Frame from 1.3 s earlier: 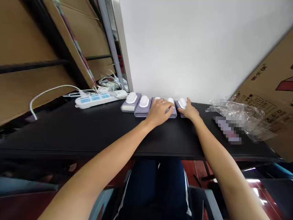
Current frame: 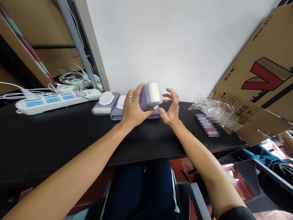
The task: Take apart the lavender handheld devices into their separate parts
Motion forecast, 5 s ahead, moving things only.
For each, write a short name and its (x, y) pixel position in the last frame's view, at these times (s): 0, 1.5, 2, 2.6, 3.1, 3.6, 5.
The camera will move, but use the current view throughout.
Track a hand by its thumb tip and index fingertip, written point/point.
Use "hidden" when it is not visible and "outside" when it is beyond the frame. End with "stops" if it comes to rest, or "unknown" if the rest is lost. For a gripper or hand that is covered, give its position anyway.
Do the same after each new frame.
lavender device body: (147, 98) (129, 90) (135, 94) (140, 98) (142, 102) stops
clear plastic cap: (154, 94) (186, 96) (180, 107) (181, 110) stops
white rounded insert block: (154, 93) (138, 86) (144, 92) (151, 97) (158, 105) stops
left hand: (154, 107)/(144, 84) (138, 99)/(129, 77) (144, 104)/(136, 83) (141, 107)/(142, 86) (142, 105)/(152, 94) (142, 104)/(154, 97) (143, 103)/(153, 96)
right hand: (157, 108)/(171, 88) (181, 94)/(187, 86) (177, 108)/(179, 103) (168, 96)/(169, 93) (161, 95)/(150, 108) (160, 100)/(153, 108) (161, 98)/(151, 102)

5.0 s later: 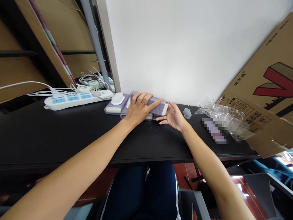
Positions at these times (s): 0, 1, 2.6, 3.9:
lavender device body: (149, 103) (151, 104) (145, 97) (145, 97)
white rounded insert block: (165, 109) (167, 112) (178, 106) hidden
left hand: (151, 105)/(161, 99) (150, 105)/(163, 102) (146, 102)/(150, 88) (146, 102)/(148, 87)
right hand: (169, 101)/(159, 104) (168, 106)/(157, 105) (175, 99)/(173, 106) (178, 105)/(178, 111)

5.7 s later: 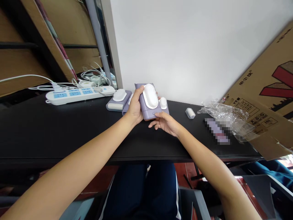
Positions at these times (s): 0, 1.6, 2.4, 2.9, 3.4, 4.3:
lavender device body: (147, 101) (137, 95) (116, 86) (113, 88) (128, 93) (128, 92)
lavender end cap: (152, 114) (148, 111) (145, 113) (156, 105) (169, 101) (163, 103)
metal coil spring: hidden hidden (134, 99) (144, 97) (162, 89) (153, 92)
small lavender slotted plate: hidden hidden hidden (135, 88) (157, 79) (144, 82)
white oval brush head: (151, 96) (144, 88) (117, 79) (112, 81) (130, 87) (131, 87)
left hand: (143, 83)/(154, 91) (130, 74)/(143, 81) (100, 69)/(117, 74) (99, 74)/(110, 78) (120, 82)/(117, 82) (125, 82)/(127, 81)
right hand: (153, 114)/(150, 113) (148, 109)/(149, 111) (144, 110)/(146, 114) (158, 102)/(157, 107) (172, 98)/(168, 104) (164, 101)/(161, 106)

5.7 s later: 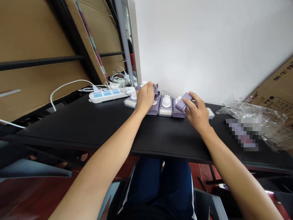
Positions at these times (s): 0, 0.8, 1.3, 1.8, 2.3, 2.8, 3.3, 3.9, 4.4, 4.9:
lavender device body: (155, 94) (155, 94) (155, 94) (155, 94) (155, 94) (155, 94) (155, 94) (155, 94) (154, 92) (162, 94)
lavender end cap: (184, 102) (232, 93) (212, 98) (199, 99) (203, 102) (203, 108) stops
metal coil spring: (167, 95) (217, 78) (187, 85) (172, 83) (174, 81) (191, 88) (217, 93) hidden hidden hidden
white oval brush head: (144, 84) (144, 84) (144, 84) (144, 84) (144, 84) (144, 84) (144, 84) (144, 84) (150, 86) (159, 89)
right hand: (187, 108)/(182, 100) (216, 93)/(221, 94) (196, 98)/(194, 97) (190, 98)/(188, 98) (198, 104)/(203, 103) (207, 94)/(202, 97) (214, 97)/(213, 97) (214, 109)/(213, 111) (217, 107)/(216, 107) (205, 103)/(204, 100)

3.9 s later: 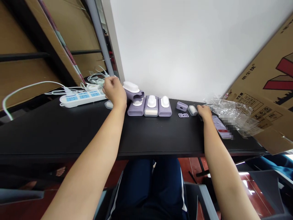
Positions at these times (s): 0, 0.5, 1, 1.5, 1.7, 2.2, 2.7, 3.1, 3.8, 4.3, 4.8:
lavender device body: (133, 93) (134, 93) (142, 95) (148, 88) (157, 95) (163, 103) (170, 102) (164, 94) (172, 100) (177, 106) (176, 104)
white oval brush head: (131, 87) (133, 87) (142, 89) (143, 84) (150, 87) (165, 95) (167, 93) (167, 94) hidden hidden hidden
right hand: (198, 107)/(198, 108) (200, 105)/(199, 105) (189, 101)/(188, 98) (174, 103)/(174, 99) (171, 104)/(173, 95) (163, 110)/(169, 91) (168, 108)/(178, 91) (179, 98)/(175, 97) (177, 102)/(172, 91) unknown

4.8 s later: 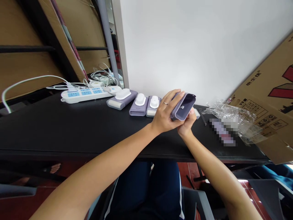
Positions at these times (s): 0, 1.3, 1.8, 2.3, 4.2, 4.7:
lavender device body: (184, 107) (176, 111) (167, 100) (162, 101) (162, 100) (176, 99)
white oval brush head: hidden hidden (176, 103) (170, 104) (183, 114) hidden
left hand: (188, 119)/(186, 94) (181, 125)/(171, 97) (168, 114)/(166, 89) (156, 87)/(167, 97) (154, 84)/(166, 90) (166, 92)/(169, 87)
right hand: (186, 105)/(172, 97) (180, 100)/(170, 105) (173, 104)/(168, 102) (166, 112)/(169, 106) (184, 107)/(182, 107) (174, 106)/(179, 96)

